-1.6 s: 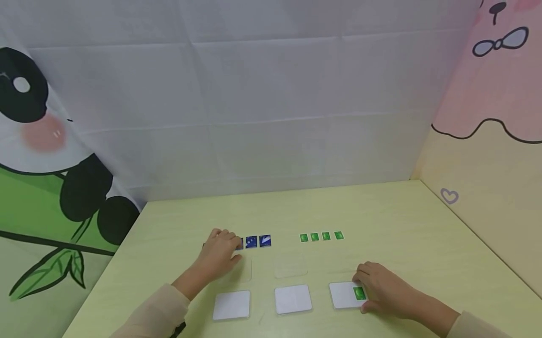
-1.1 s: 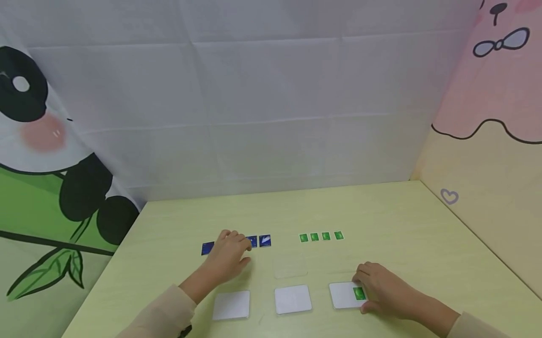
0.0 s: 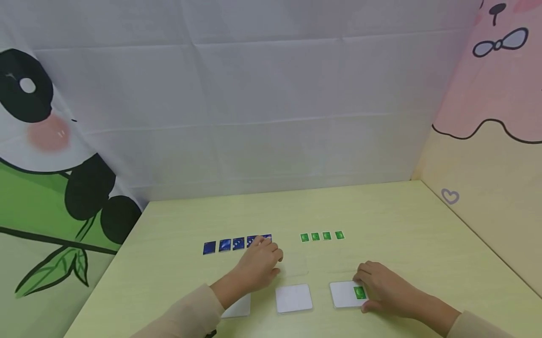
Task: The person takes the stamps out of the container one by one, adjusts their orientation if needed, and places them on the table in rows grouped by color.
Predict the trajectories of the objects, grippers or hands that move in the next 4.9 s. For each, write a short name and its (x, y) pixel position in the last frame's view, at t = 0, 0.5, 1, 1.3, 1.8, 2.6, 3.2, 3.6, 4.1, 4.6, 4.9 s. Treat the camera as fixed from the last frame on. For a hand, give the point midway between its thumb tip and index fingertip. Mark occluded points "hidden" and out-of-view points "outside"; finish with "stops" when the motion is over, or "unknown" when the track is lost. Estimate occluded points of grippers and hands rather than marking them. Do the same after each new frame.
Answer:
left hand: (273, 265) (281, 268) (293, 272) (300, 273) (309, 274) (331, 284) (335, 288) (339, 287) (348, 286) stops

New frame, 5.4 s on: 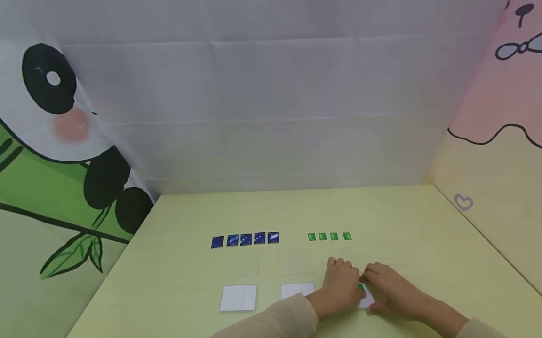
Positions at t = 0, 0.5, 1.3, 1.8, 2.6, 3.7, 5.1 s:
green postage stamp: (360, 287) (361, 289) (356, 287) (353, 287) (344, 282) (336, 265) (322, 256)
left hand: (353, 288) (353, 291) (346, 287) (343, 282) (334, 278) (327, 260) (314, 250)

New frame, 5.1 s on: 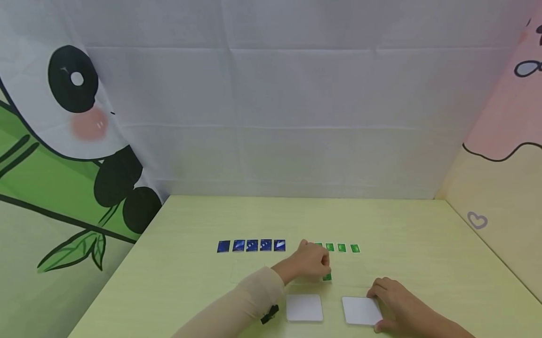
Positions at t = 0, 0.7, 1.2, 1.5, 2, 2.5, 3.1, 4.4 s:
green postage stamp: (327, 276) (322, 269) (318, 264) (316, 262) (312, 258) (309, 255) (308, 253) (310, 247)
left hand: (319, 268) (315, 262) (310, 257) (309, 254) (305, 251) (303, 248) (300, 247) (300, 242)

